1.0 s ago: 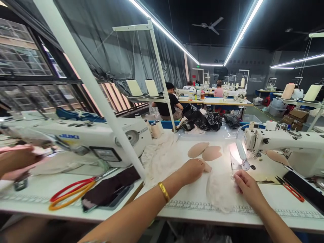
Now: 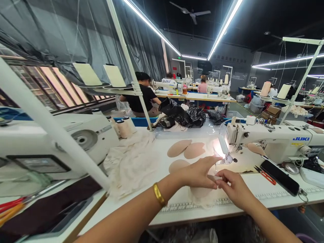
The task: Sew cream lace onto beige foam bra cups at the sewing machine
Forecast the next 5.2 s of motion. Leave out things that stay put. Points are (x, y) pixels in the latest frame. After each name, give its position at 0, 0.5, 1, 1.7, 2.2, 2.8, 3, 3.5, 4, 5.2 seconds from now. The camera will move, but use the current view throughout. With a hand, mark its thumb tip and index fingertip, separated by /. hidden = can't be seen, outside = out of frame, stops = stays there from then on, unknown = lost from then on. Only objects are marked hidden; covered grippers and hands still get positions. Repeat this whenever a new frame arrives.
cream lace piece: (204, 192) (208, 155) (216, 160) (218, 160) (217, 158) (216, 156) (216, 154) (211, 178) (212, 193) (216, 189)
beige foam bra cup: (204, 188) (203, 152) hidden hidden hidden hidden hidden (210, 176) (214, 191) (219, 189)
left hand: (216, 186)/(220, 167) (211, 172)/(209, 175) (216, 169)/(215, 175) (221, 170)/(219, 176) unknown
right hand: (217, 180)/(216, 181) (226, 166)/(222, 171) (233, 170)/(224, 171) (233, 171)/(225, 173) (232, 168)/(225, 168) (232, 167)/(225, 167) (232, 167)/(226, 166) (219, 175)/(220, 166) (227, 180)/(220, 170) unknown

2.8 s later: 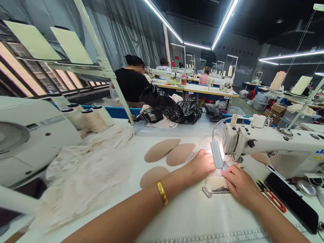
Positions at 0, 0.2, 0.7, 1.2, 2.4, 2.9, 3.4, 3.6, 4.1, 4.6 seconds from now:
cream lace piece: (210, 162) (211, 160) (200, 196) (195, 231) (204, 220) (210, 214) (216, 209) (221, 206) (226, 206) (225, 204)
beige foam bra cup: hidden hidden (198, 193) (199, 228) (206, 221) hidden hidden hidden hidden hidden
left hand: (213, 166)/(212, 173) (220, 168)/(218, 170) (212, 234)/(218, 222) (187, 229)/(201, 204) (201, 201)/(207, 192) (228, 173)/(231, 178) (208, 203)/(210, 209) (204, 195)/(210, 204) (208, 194)/(215, 204) (206, 194)/(213, 203)
right hand: (229, 179)/(221, 177) (230, 179)/(221, 177) (211, 194)/(213, 178) (221, 210)/(213, 186) unknown

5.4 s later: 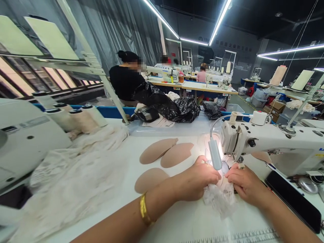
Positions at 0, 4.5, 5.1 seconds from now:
cream lace piece: (220, 191) (214, 159) (208, 154)
left hand: (197, 187)/(204, 189) (207, 173)/(213, 175) (215, 185)/(210, 191)
right hand: (235, 180)/(229, 187) (235, 171)/(232, 171) (230, 183)/(225, 187)

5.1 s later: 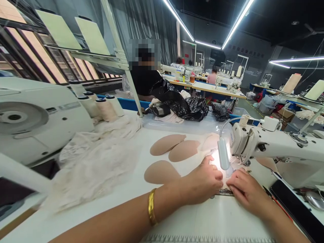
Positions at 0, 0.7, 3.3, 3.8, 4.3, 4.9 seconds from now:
cream lace piece: (214, 154) (213, 145) hidden hidden outside outside
orange thread snips: (280, 205) (280, 205) (280, 205) (280, 205) (267, 192) (226, 234)
left hand: (218, 185)/(213, 191) (208, 154)/(213, 156) (123, 157)/(119, 163) outside/(204, 226) (186, 225)/(192, 223) outside/(222, 214)
right hand: (233, 185)/(228, 189) (233, 179)/(227, 177) unknown

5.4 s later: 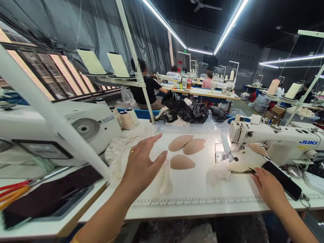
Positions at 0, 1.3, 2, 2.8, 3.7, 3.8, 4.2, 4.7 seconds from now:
cream lace piece: (219, 175) (210, 187) (211, 185) (208, 183) (215, 176) (216, 157) (217, 167) (220, 171)
beige foam bra cup: (182, 162) (182, 162) (184, 153) (186, 145) (216, 173) (204, 147) hidden hidden
orange thread snips: (252, 171) (259, 173) stops
left hand: (171, 153)/(168, 141) (212, 175)/(213, 177) (194, 145)/(195, 144) (198, 146)/(195, 145) (221, 162)/(216, 162) (214, 156)/(210, 159) (208, 171)/(206, 175) (213, 169)/(211, 176)
right hand: (252, 174)/(252, 171) (233, 166)/(235, 175) (224, 164)/(226, 172) (227, 159)/(225, 168) (232, 161)/(228, 156) (231, 159)/(226, 155) (224, 170)/(220, 173) (231, 170)/(223, 172)

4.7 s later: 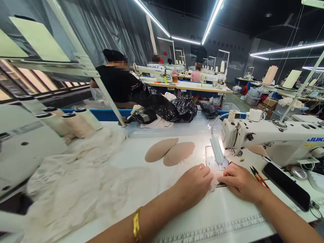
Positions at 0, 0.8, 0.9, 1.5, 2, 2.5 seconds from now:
cream lace piece: (215, 178) (216, 180) (217, 180) (205, 163) (204, 161) (203, 160)
left hand: (205, 181)/(203, 190) (208, 183)/(214, 186) (209, 183)/(215, 186) (214, 173)/(214, 177) (216, 169)/(213, 173) (216, 166)/(212, 170)
right hand: (228, 180)/(218, 184) (227, 188)/(217, 194) (227, 188)/(217, 193) (227, 175)/(220, 177) stops

